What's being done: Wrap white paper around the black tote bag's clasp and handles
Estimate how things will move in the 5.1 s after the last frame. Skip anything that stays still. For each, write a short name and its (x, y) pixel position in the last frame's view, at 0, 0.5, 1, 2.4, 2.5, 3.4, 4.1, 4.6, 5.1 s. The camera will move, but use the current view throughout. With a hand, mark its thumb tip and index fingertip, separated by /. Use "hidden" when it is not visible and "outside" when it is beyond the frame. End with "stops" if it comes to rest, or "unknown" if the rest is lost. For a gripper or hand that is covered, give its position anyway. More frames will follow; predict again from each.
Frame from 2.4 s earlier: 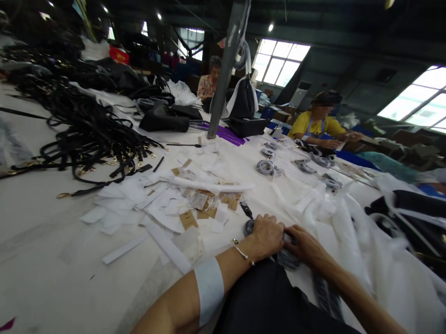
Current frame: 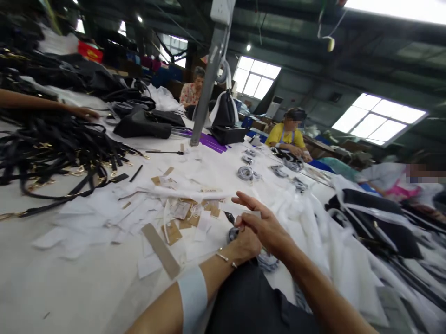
coiled gray wrapped bag strap: (263, 256) (263, 256) (267, 245) (264, 236) (266, 236) (261, 242) (266, 249) (267, 248) (269, 245)
white paper strip: (249, 216) (265, 245) (256, 252) hidden hidden (268, 255) (265, 263) (265, 248) (265, 243)
left hand: (267, 233)/(268, 231) (264, 242)/(260, 239) (262, 242)/(260, 238) (263, 235)/(263, 232) (265, 238)/(263, 231) (271, 225)/(263, 233) (274, 235)/(266, 238) (274, 238)/(270, 240) (274, 236)/(274, 240)
right hand: (240, 214)/(237, 195) (280, 245)/(277, 239) (266, 261)/(259, 254) (270, 238)/(265, 230) (271, 239)/(265, 229) (275, 242)/(265, 234) (276, 256)/(267, 252) (279, 253)/(276, 252) (276, 242)/(278, 244)

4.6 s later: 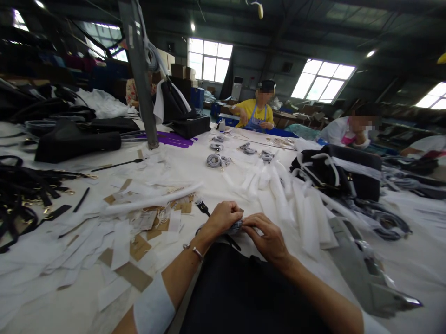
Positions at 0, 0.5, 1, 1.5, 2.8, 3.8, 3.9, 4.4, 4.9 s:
coiled gray wrapped bag strap: (236, 226) (237, 222) (238, 222) (241, 216) stops
white paper strip: (237, 225) (238, 221) (238, 221) (242, 217) (239, 228) stops
left hand: (241, 215)/(239, 218) (240, 213)/(241, 216) (242, 231)/(243, 216) (240, 218)/(240, 215) (237, 227)/(239, 224) (237, 226)/(236, 223) (237, 226)/(236, 225) (236, 226)/(234, 226) (238, 228)/(238, 220)
right hand: (245, 226)/(242, 227) (242, 218)/(245, 218) (242, 224)/(245, 217) (242, 213)/(242, 210) (243, 231)/(240, 234) (243, 231)/(242, 230) (243, 230)/(242, 230) (243, 229)/(239, 226) (245, 229)/(240, 227)

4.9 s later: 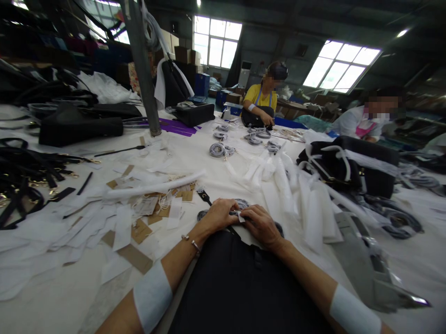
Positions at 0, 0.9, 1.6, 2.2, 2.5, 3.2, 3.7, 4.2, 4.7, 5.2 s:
left hand: (238, 218)/(239, 210) (239, 217)/(236, 214) (242, 217)/(243, 220) stops
right hand: (245, 219)/(240, 217) (250, 227)/(242, 224) (246, 224)/(240, 230) (241, 221)/(245, 223) (240, 223)/(244, 214) (241, 223)/(243, 217) (241, 222)/(242, 222) (243, 223)/(240, 224) (242, 222)/(241, 223) (241, 222)/(242, 219)

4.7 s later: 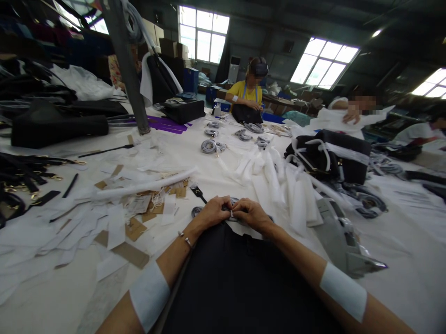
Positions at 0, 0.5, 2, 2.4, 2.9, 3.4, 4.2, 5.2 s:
right hand: (234, 213)/(233, 214) (234, 213)/(235, 211) (374, 251)/(371, 256) (393, 261)/(389, 265) (395, 294)/(401, 304) (231, 214)/(240, 208) (231, 213)/(240, 217) (232, 219)/(231, 209)

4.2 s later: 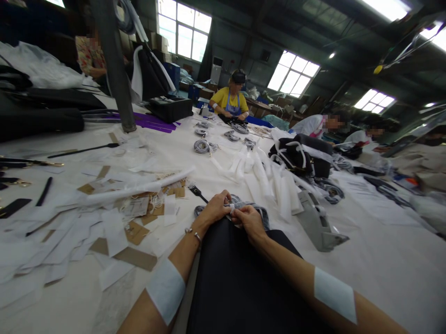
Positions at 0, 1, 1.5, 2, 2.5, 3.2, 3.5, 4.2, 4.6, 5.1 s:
black tote bag: (247, 283) (247, 283) (247, 283) (247, 283) (247, 283) (258, 305) (248, 313) (264, 329) (269, 318) (259, 309)
coiled gray wrapped bag strap: (235, 203) (233, 201) (233, 194) (236, 192) (240, 196) (242, 211) stops
white paper strip: (231, 209) (230, 206) (233, 193) (236, 187) (241, 189) (247, 208) stops
left hand: (230, 209)/(231, 202) (228, 210)/(231, 202) (235, 203)/(238, 186) (226, 200)/(228, 189) (222, 206)/(217, 210) outside outside outside outside/(176, 331) (218, 256)/(210, 268)
right hand: (232, 209)/(239, 211) (232, 214)/(230, 205) (241, 201)/(237, 196) (242, 188)/(242, 179) (243, 191)/(238, 182) outside (297, 311)/(298, 309) (337, 303)/(319, 300) (382, 327)/(338, 309) (298, 261)/(294, 266)

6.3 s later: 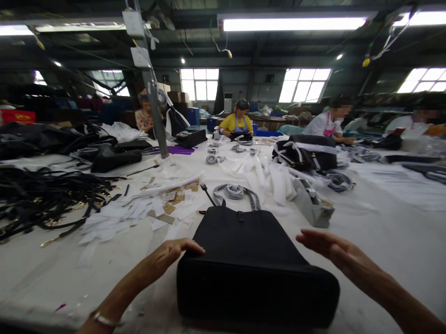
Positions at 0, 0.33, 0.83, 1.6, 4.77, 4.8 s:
black tote bag: (249, 262) (243, 267) (243, 266) (253, 255) (217, 267) (217, 266)
left hand: (188, 246)/(201, 246) (198, 259)/(197, 260) (199, 247)/(199, 244) (211, 237)/(215, 235) unknown
right hand: (319, 244)/(299, 233) (297, 262)/(293, 265) (283, 250)/(287, 253) (276, 239)/(269, 216) outside outside

